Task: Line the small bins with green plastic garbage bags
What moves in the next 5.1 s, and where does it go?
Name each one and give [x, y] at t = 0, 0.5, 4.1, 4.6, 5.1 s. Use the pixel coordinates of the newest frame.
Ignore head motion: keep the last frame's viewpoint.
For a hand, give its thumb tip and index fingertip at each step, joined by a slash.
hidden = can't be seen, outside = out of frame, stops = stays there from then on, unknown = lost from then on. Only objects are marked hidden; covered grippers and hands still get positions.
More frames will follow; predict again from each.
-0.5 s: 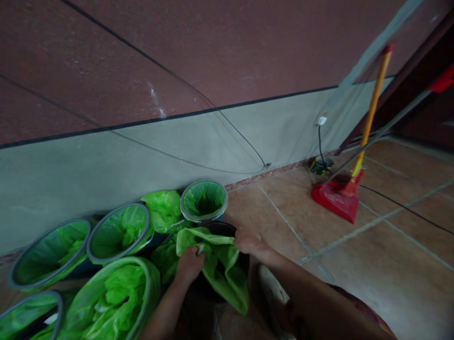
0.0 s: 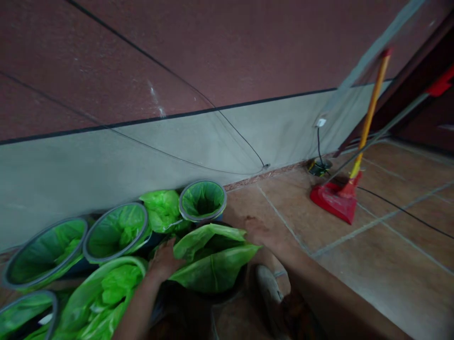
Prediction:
left hand: [182, 259]/[177, 242] [191, 232]/[191, 226] unknown

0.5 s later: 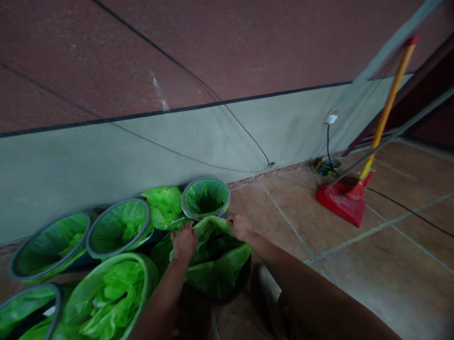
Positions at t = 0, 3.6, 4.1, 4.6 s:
right hand: [230, 224]/[228, 227] [253, 261]/[251, 266] unknown

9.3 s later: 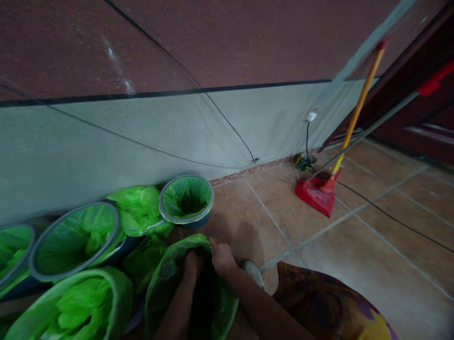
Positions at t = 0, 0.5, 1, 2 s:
right hand: [212, 246]/[206, 241] [211, 244]/[211, 235] [227, 258]/[227, 253] [201, 241]/[202, 243]

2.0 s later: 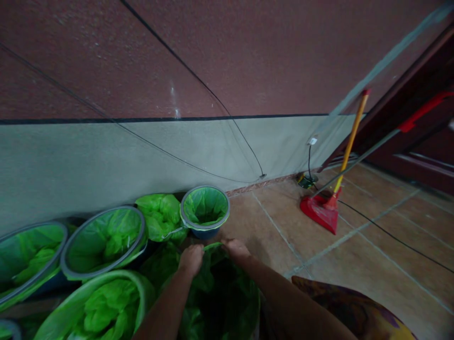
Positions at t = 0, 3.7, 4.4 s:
left hand: [202, 253]/[203, 256] [168, 289]/[173, 290] [185, 285]/[180, 287]
right hand: [222, 247]/[221, 250] [191, 304]/[191, 300] [194, 318]/[188, 324]

